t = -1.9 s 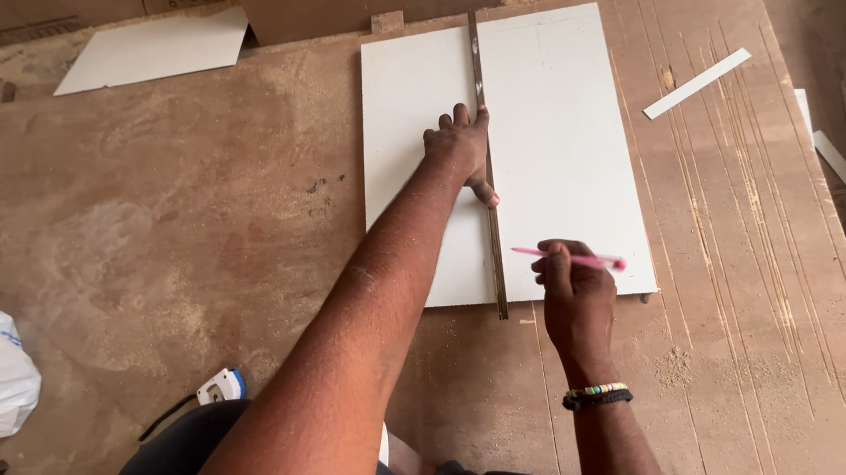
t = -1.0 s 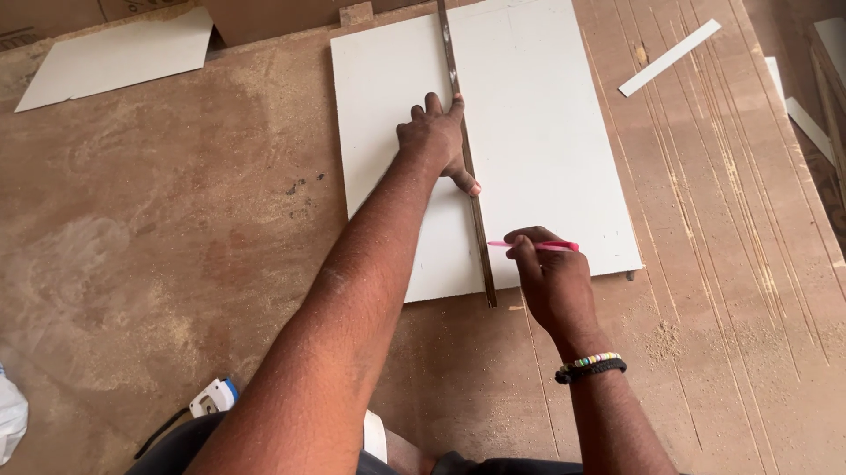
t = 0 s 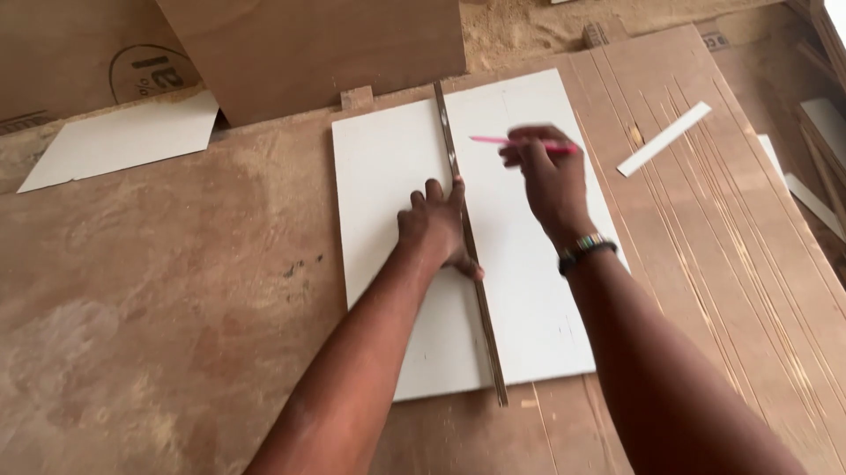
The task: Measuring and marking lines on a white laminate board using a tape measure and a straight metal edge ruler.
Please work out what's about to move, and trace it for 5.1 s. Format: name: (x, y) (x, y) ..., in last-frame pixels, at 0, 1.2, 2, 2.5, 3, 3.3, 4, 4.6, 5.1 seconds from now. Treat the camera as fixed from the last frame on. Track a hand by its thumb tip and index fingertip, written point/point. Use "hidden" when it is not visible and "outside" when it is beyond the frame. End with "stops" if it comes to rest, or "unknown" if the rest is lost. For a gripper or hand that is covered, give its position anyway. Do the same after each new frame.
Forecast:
pink pen: (525, 144) (483, 105) hidden hidden outside (764, 451) outside outside (537, 417)
long brown straightedge strip: (469, 240) (469, 243) (474, 235) (307, 231) (197, 395) (199, 402) (186, 387) stops
white and blue tape measure: outside outside outside outside outside outside outside outside (424, 445)
left hand: (481, 285)/(454, 177) (482, 281)/(452, 177) (483, 275)/(450, 224) (284, 270)/(264, 258) (174, 462)/(157, 446) outside/(157, 467) outside outside outside/(429, 428)
right hand: (528, 140)/(513, 138) (480, 98)/(475, 109) unknown

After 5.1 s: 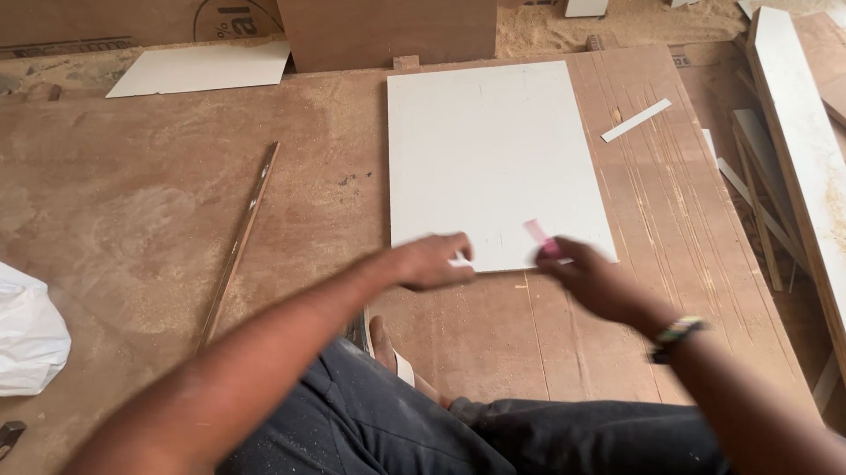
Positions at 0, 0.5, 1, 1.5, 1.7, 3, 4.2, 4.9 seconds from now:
pink pen: (543, 240) (485, 252) (529, 209) (539, 207) (576, 198) (581, 210) (505, 212) (499, 215)
white and blue tape measure: (457, 263) (455, 278) (406, 243) (403, 247) (392, 242) stops
left hand: (467, 277)/(459, 258) (462, 288)/(459, 263) (405, 241)/(408, 231) (406, 242)/(402, 237) (391, 240)/(387, 236) (388, 240)/(388, 233) (391, 234)/(390, 234) (387, 233)/(387, 233)
right hand: (544, 266)/(542, 273) (480, 274)/(476, 271) (520, 218)/(522, 224) (527, 217)/(528, 222) (559, 212)/(558, 214) (567, 220)/(569, 222) (497, 224)/(503, 230) (488, 228)/(496, 230)

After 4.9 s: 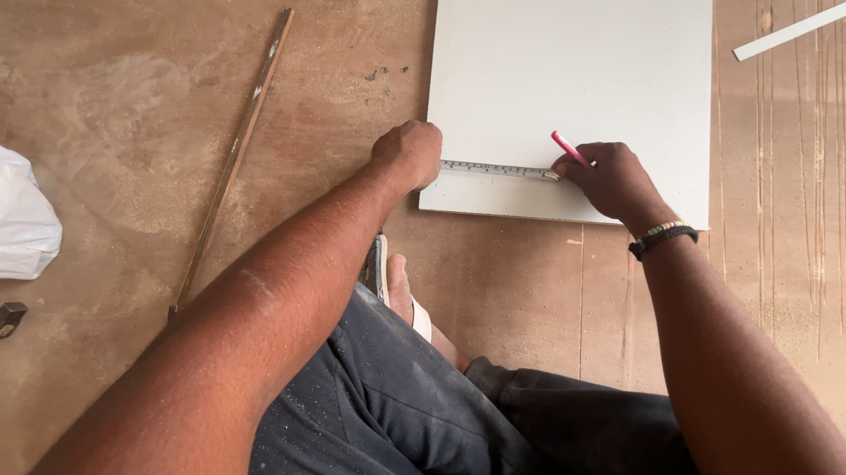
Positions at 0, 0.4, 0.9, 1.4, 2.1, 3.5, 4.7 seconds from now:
pink pen: (572, 150) (571, 151) (570, 154) (571, 155) (603, 153) (554, 193) (597, 194)
right hand: (555, 168)/(564, 170) (555, 167)/(563, 170) (555, 168)/(562, 173) (554, 167)/(566, 173) (612, 139)/(573, 154) (525, 186)/(519, 180) (566, 192)/(553, 189)

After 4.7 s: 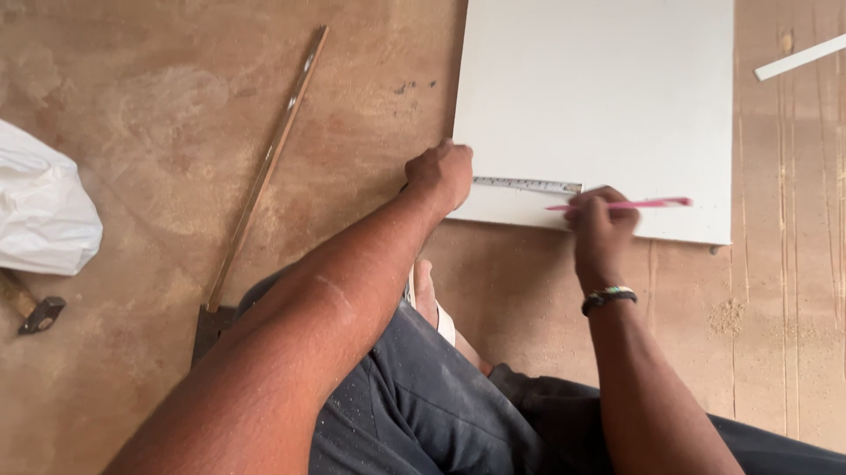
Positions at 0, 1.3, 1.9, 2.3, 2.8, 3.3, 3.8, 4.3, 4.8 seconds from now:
pink pen: (621, 205) (657, 208) (654, 209) (660, 204) (658, 204) (765, 227) (739, 230) (722, 229) (718, 227)
left hand: (454, 169)/(458, 166) (454, 175)/(456, 165) (456, 176)/(456, 167) (453, 171)/(456, 166) (471, 176)/(474, 177) (469, 179)/(465, 186) stops
right hand: (589, 201)/(577, 199) (633, 196)/(616, 195) (630, 198)/(612, 197) (640, 191)/(619, 189) (637, 171)/(632, 168) (752, 200)/(750, 198) (735, 214)/(735, 202) (728, 210)/(727, 201) (723, 211)/(722, 202)

